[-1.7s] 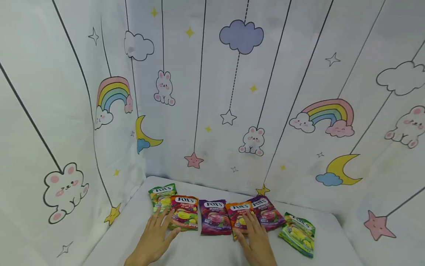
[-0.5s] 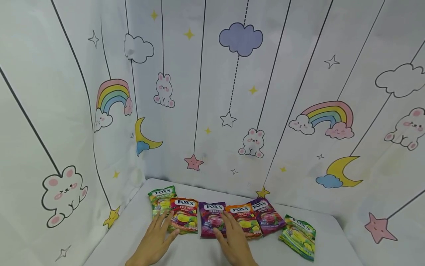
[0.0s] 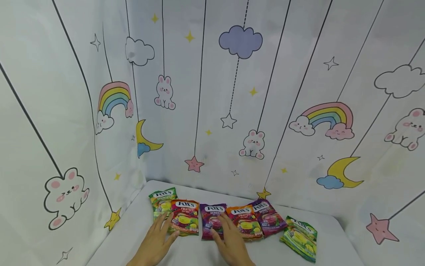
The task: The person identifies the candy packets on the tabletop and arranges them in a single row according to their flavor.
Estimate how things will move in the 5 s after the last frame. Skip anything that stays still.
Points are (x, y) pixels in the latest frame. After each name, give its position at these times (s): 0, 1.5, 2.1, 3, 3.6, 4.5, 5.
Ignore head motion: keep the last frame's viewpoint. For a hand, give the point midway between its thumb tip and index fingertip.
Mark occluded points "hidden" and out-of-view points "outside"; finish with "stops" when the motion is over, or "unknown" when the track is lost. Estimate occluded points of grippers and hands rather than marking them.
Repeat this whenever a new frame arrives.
right hand: (215, 224) (200, 221) (196, 217) stops

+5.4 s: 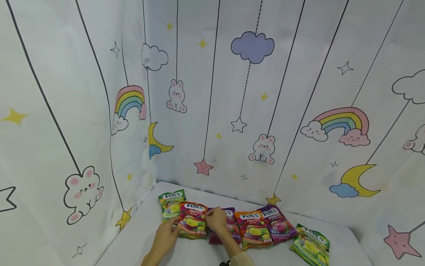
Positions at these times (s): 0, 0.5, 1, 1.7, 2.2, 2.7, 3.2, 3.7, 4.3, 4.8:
orange Fox's Fruits candy packet: (193, 220) (191, 220) (188, 220) (182, 221) (177, 223) (171, 226) (167, 229) (163, 231) (160, 236) (157, 241)
left hand: (181, 225) (179, 224) (174, 223) (168, 224) (162, 227) (155, 229) (151, 231) (146, 235) (142, 240) (139, 243)
right hand: (206, 218) (204, 218) (202, 217) (197, 220) (193, 224) (187, 226) (184, 228) (180, 231) (175, 236) (173, 241)

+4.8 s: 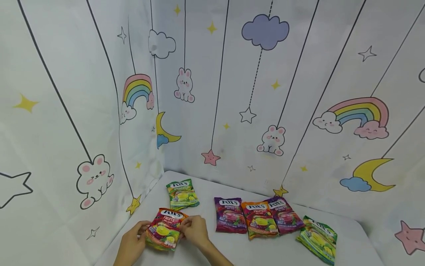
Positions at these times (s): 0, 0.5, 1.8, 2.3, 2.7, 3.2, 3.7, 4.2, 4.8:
left hand: (148, 230) (148, 232) (146, 233) (151, 221) (166, 216) (190, 215) (206, 210) (220, 211) (234, 215)
right hand: (181, 229) (180, 230) (190, 232) (200, 230) (213, 225) (227, 220) (243, 218) (255, 219) (268, 221)

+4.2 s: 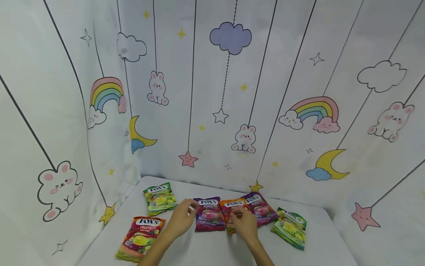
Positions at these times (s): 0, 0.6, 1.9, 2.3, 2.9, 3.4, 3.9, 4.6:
left hand: (198, 209) (212, 212) (227, 217) (229, 218) (233, 220) (233, 219) (232, 218) (231, 213)
right hand: (232, 215) (244, 216) (254, 217) (253, 217) (251, 217) (251, 216) (250, 214) (249, 211)

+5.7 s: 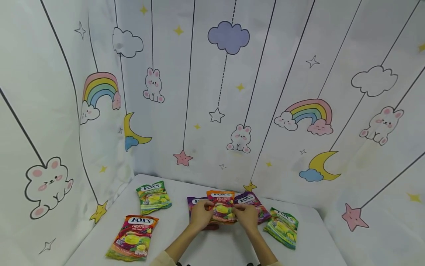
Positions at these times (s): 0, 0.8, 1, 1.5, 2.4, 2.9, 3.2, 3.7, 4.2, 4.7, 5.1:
orange Fox's Fruits candy packet: (221, 206) (211, 205) (208, 205) (201, 206) (193, 211) (186, 214) (183, 216) (177, 220) (170, 225) (167, 229) (165, 233)
left hand: (214, 209) (203, 206) (200, 205) (193, 204) (184, 208) (178, 212) (175, 214) (168, 218) (162, 224) (160, 229) (158, 233)
right hand: (235, 209) (225, 209) (222, 209) (216, 210) (207, 216) (201, 219) (197, 221) (192, 225) (187, 230) (183, 235) (182, 238)

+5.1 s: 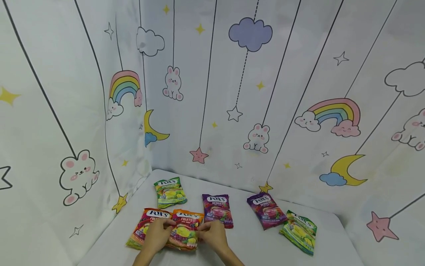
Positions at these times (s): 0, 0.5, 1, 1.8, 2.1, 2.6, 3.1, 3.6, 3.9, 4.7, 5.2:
left hand: (175, 227) (174, 230) (173, 232) (181, 224) (195, 217) (209, 217) (220, 215) (230, 216) (236, 217) (254, 223) (261, 226)
right hand: (197, 234) (196, 238) (197, 241) (205, 236) (213, 233) (224, 231) (235, 229) (247, 224) (253, 225) (276, 229) (289, 231)

